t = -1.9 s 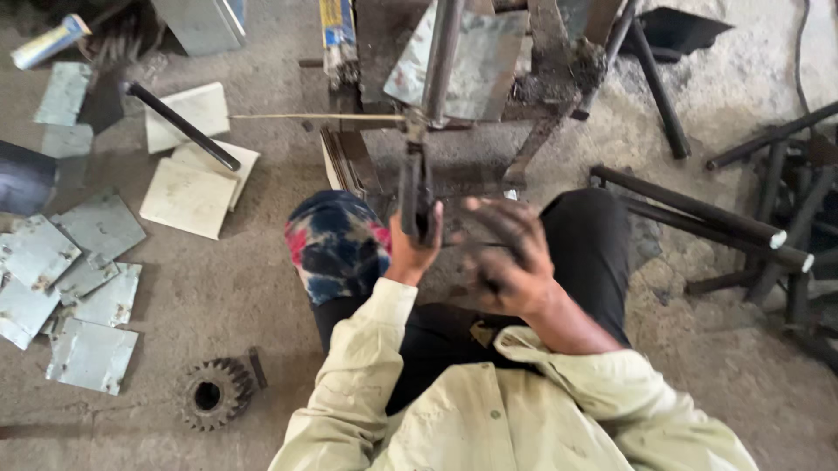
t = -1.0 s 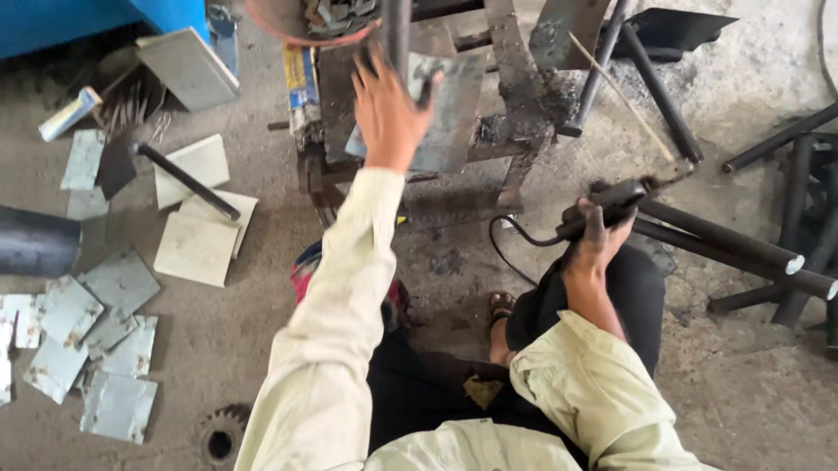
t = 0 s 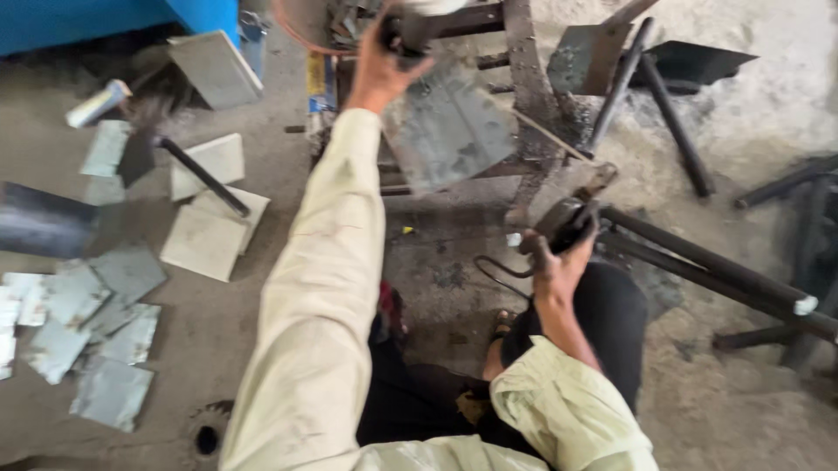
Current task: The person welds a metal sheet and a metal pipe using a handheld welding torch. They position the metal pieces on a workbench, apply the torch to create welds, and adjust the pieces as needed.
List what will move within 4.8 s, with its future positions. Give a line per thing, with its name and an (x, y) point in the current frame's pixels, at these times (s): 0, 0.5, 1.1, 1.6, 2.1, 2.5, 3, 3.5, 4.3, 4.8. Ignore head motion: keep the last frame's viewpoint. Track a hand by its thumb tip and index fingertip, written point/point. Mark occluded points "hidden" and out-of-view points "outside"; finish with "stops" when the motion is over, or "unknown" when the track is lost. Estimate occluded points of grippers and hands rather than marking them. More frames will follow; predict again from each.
welding torch (black electrode holder with rod): (571, 217) (560, 212) (581, 224) (529, 157) (508, 154) (504, 159) (507, 164) (518, 150) (528, 145) (530, 143)
metal pipe with attached curved steel sheet: (439, 102) (445, 113) (410, 123) (406, 124) (414, 123) (414, 126) (416, 127) (407, 119) (416, 120) (420, 118)
left hand: (429, 60)/(400, 9) (443, 63)/(415, 27) (373, 197)/(356, 196) (374, 197)/(359, 193) (374, 203)/(360, 192) (372, 202)/(361, 189) (370, 203)/(360, 193) (377, 204)/(364, 192) stops
right hand: (533, 234)/(583, 204) (520, 227)/(588, 198) (540, 230)/(594, 201) (481, 177)/(547, 142) (469, 172)/(524, 140) (468, 176)/(523, 145) (491, 176)/(516, 152) (489, 165)/(528, 138) (503, 162)/(534, 130) (507, 164)/(539, 132)

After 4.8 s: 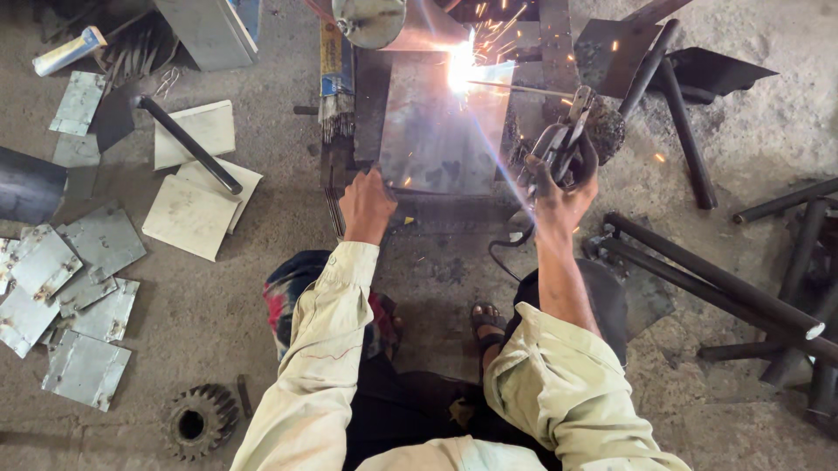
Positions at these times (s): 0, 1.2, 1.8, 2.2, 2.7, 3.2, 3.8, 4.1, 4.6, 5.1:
welding torch (black electrode holder with rod): (563, 144) (560, 139) (567, 137) (560, 137) (558, 138) (549, 140) (537, 152) (539, 153) (471, 190) (437, 172)
left hand: (390, 186)/(379, 177) (390, 182)/(380, 173) (391, 177)/(380, 161) (391, 177)/(381, 165) (395, 181)/(383, 173) (391, 177)/(382, 165) (388, 172)/(385, 161) (388, 172)/(384, 171) (423, 182)/(412, 184) (421, 185)/(412, 186)
right hand: (536, 164)/(575, 132) (531, 163)/(573, 125) (531, 156)/(559, 130) (533, 159)/(565, 122) (523, 159)/(573, 126) (515, 168)/(562, 126) (501, 166)/(555, 127) (499, 179)/(557, 137) (461, 219)/(484, 175) (440, 208)/(441, 161)

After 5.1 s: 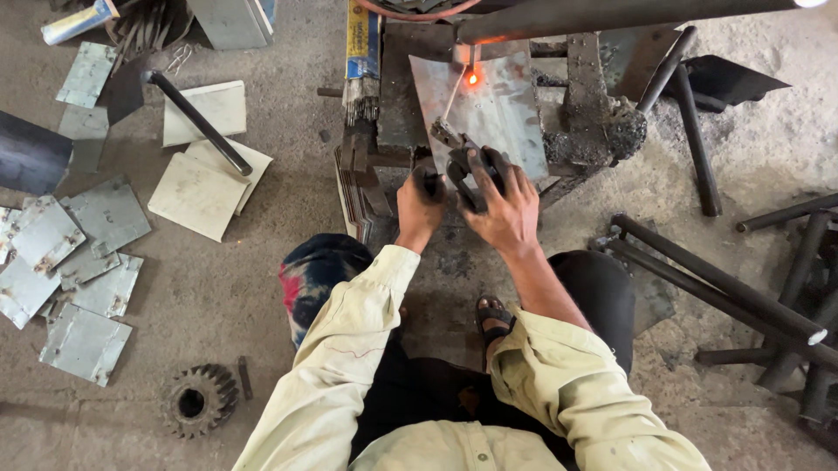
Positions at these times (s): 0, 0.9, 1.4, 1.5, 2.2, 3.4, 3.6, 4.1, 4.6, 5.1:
welding torch (black electrode holder with rod): (466, 162) (460, 154) (456, 143) (456, 142) (460, 142) (454, 152) stops
right hand: (465, 199)/(473, 151) (460, 189)/(469, 145) (453, 184)/(467, 136) (453, 182)/(468, 134) (453, 185)/(473, 134) (456, 186)/(464, 140) (456, 190)/(465, 143) (453, 191)/(462, 144) (453, 190)/(463, 139) (448, 186)/(462, 143)

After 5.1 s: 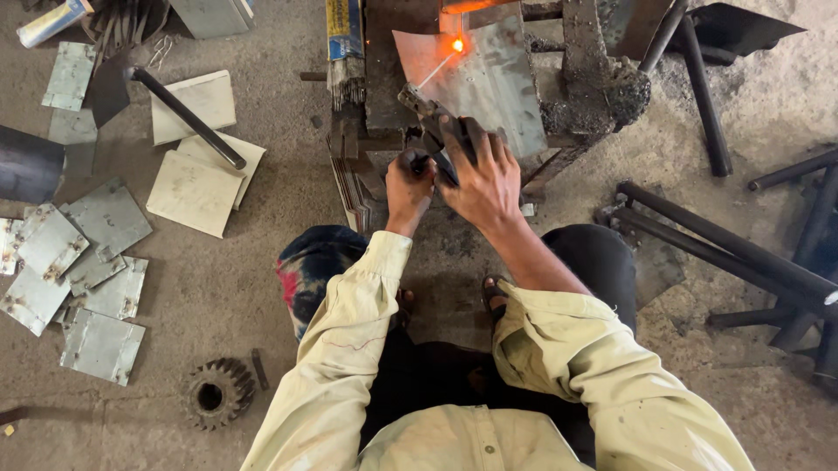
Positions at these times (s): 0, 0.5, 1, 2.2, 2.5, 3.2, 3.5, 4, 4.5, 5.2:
welding torch (black electrode holder with rod): (433, 128) (438, 126) (445, 125) (715, 129) (707, 157) (730, 153) (618, 182) (532, 170) (518, 152) (512, 147)
metal pipe with attached curved steel sheet: (469, 68) (470, 69) (473, 72) (474, 81) (485, 108) (368, 81) (364, 114) (398, 129) (410, 128) (408, 128)
left hand: (430, 160)/(428, 161) (433, 157)/(430, 160) (435, 157)/(432, 162) (482, 45)/(463, 21) (486, 18)/outside (383, 60)/(331, 53) (364, 120)/(321, 110) (385, 165)/(364, 150) (397, 176)/(376, 157) (396, 174)/(378, 159)
right hand: (435, 164)/(446, 117) (445, 170)/(449, 114) (443, 167)/(455, 117) (718, 128)/(755, 124) (725, 140)/(724, 142) (722, 136)/(767, 140) (569, 198)/(649, 165) (497, 192)/(547, 151) (484, 179)/(523, 134) (486, 176)/(519, 135)

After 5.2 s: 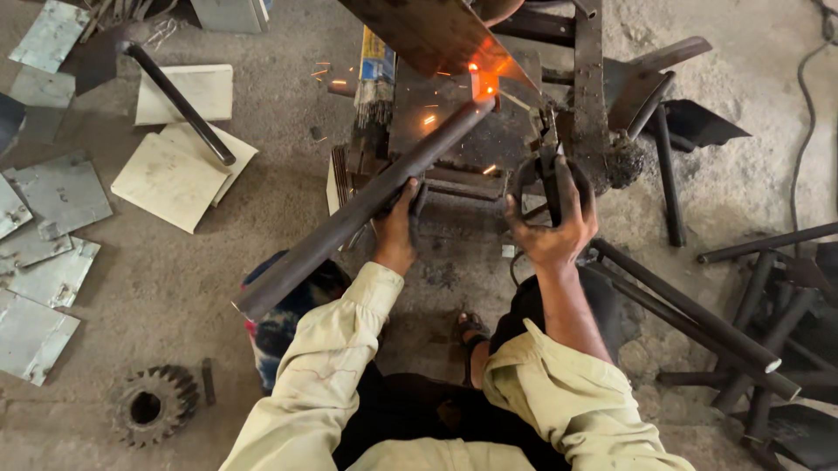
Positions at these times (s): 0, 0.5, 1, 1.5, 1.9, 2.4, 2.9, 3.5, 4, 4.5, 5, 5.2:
right hand: (517, 194)/(562, 160) (511, 189)/(555, 152) (513, 186)/(563, 150) (522, 183)/(569, 147) (520, 182)/(571, 147) (515, 181)/(564, 146) (511, 180)/(557, 145) (514, 185)/(562, 147) (511, 182)/(558, 145) (519, 175)/(567, 145) (512, 181)/(558, 145) (512, 180)/(557, 144)

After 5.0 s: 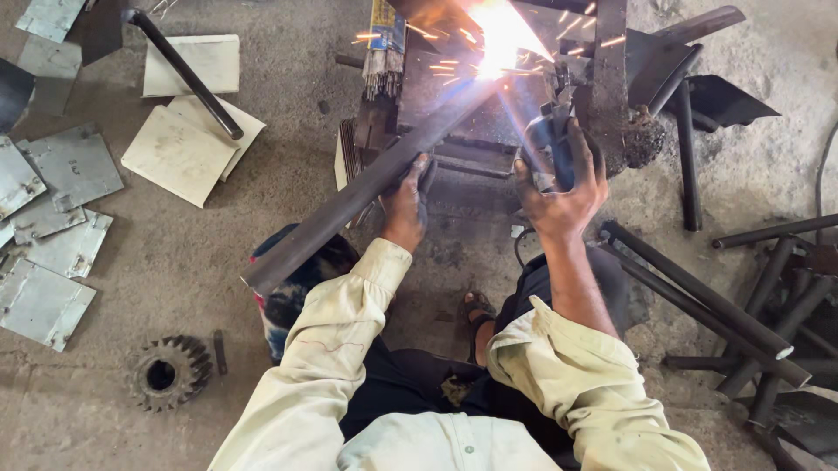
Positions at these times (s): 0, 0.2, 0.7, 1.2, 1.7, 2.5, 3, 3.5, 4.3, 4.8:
right hand: (524, 158)/(575, 121) (524, 157)/(574, 119) (525, 159)/(581, 124) (521, 158)/(573, 122) (521, 156)/(572, 120) (526, 168)/(579, 130) (521, 161)/(550, 132) (517, 159)/(556, 126) (519, 163)/(558, 127) (516, 164)/(563, 132)

